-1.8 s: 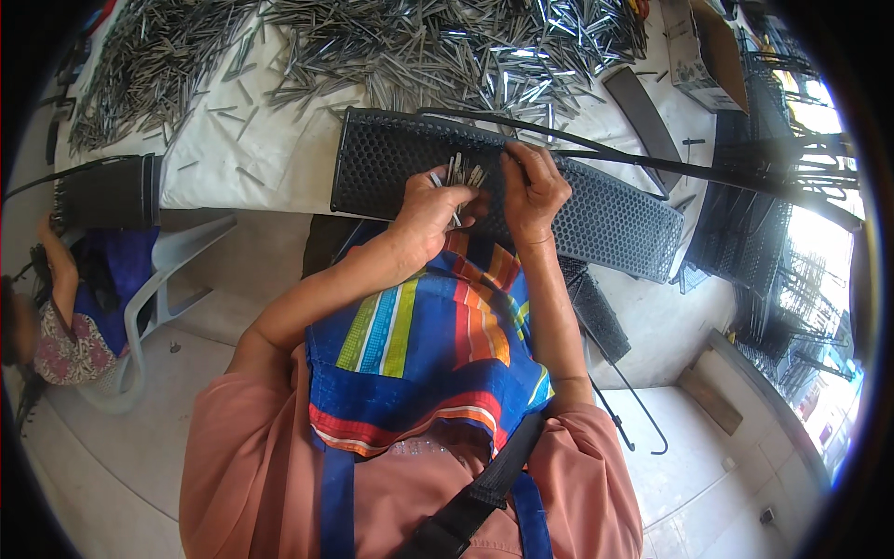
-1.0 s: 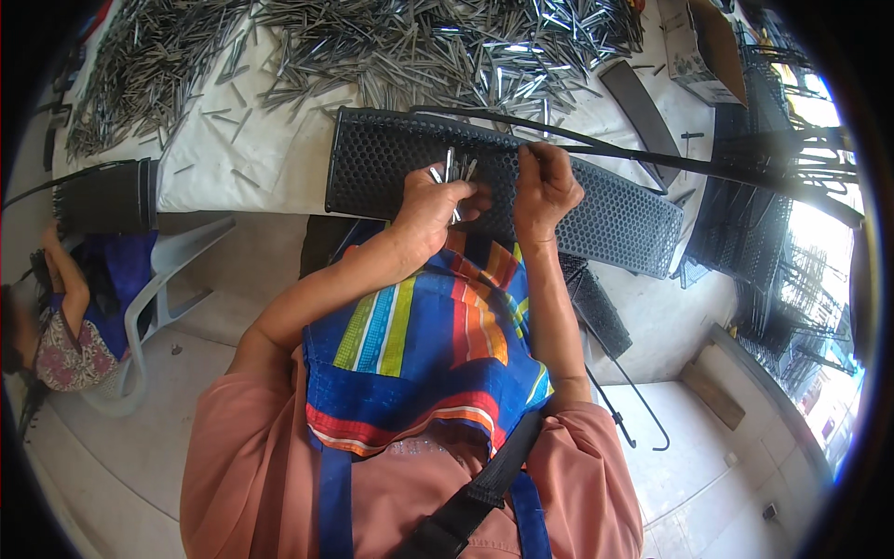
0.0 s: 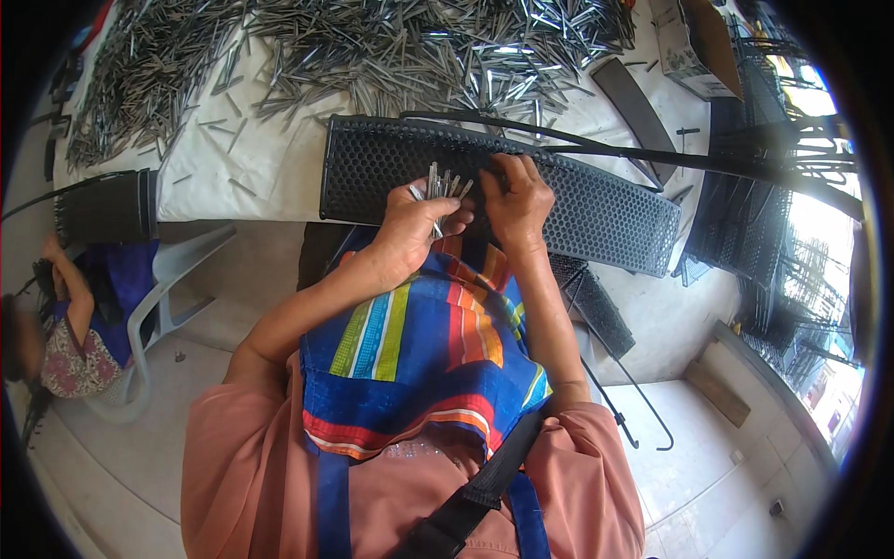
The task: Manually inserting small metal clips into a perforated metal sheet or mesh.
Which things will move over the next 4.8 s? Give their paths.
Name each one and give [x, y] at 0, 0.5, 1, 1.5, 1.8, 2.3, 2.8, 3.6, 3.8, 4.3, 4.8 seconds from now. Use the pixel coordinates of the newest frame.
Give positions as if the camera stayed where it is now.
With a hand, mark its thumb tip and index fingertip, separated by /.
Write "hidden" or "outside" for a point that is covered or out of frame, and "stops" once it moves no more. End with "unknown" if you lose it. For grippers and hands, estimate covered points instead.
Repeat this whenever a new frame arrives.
bunch of thin metal clips: [440, 190] [445, 180] [452, 179] [459, 181] [461, 180] [466, 180] [465, 181] [461, 180] [464, 180] stops
left hand: [458, 201]/[462, 187] [464, 192]/[469, 179] [468, 192]/[471, 178] [475, 191]/[479, 180] [479, 193]/[483, 182] [482, 192]/[489, 186] [482, 188]/[488, 192] [475, 195]/[480, 184] [477, 194]/[481, 182] stops
right hand: [495, 172]/[497, 161] [510, 168]/[513, 165] [496, 160]/[496, 147] [512, 161]/[507, 160] [494, 173]/[491, 171] [496, 176]/[494, 177] [503, 180]/[499, 182] [503, 154]/[510, 145] [509, 163]/[516, 154] [534, 163]/[535, 161] [535, 162]/[538, 156]

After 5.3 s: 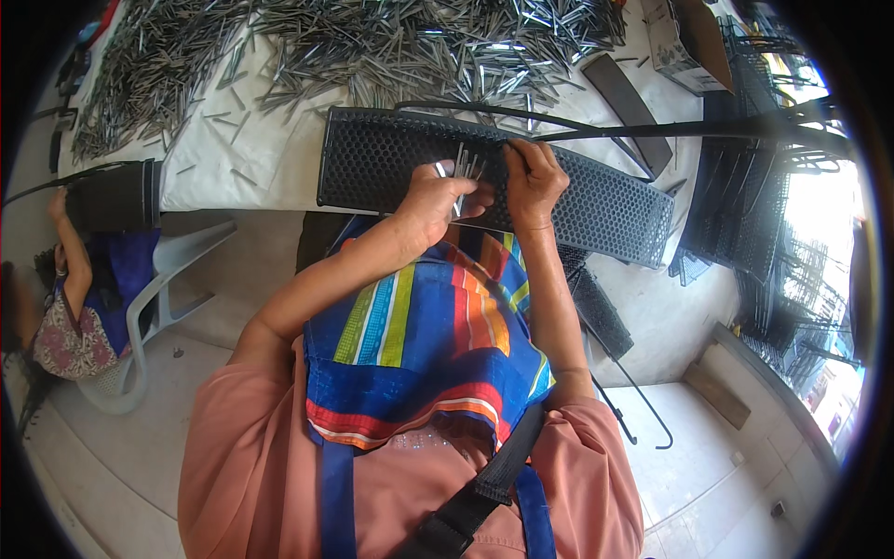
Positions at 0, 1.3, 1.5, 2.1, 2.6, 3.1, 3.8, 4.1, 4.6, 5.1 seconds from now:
black perforated metal rack with hook rods: [492, 179] [501, 189] [509, 184] [483, 178] [471, 202] [471, 202] [460, 192] stops
bunch of thin metal clips: [462, 169] [272, 185] [312, 187] [268, 197] [431, 234] [431, 226] [434, 191] [437, 187] [442, 185] [454, 180]
left hand: [477, 185]/[481, 171] [294, 177]/[288, 172] [321, 192]/[321, 183] [276, 193]/[272, 187] [432, 247]/[441, 236] [446, 237]/[451, 229] [451, 201]/[456, 190] [452, 198]/[458, 187] [459, 195]/[464, 184] [464, 200]/[470, 188]
right hand: [508, 149]/[514, 144] [606, 197]/[634, 186] [652, 227]/[664, 236] [622, 226]/[627, 238] [482, 223]/[479, 212] [465, 228]/[462, 225] [478, 154]/[482, 148] [477, 165]/[477, 157] [497, 167]/[498, 167] [495, 160]/[499, 154]

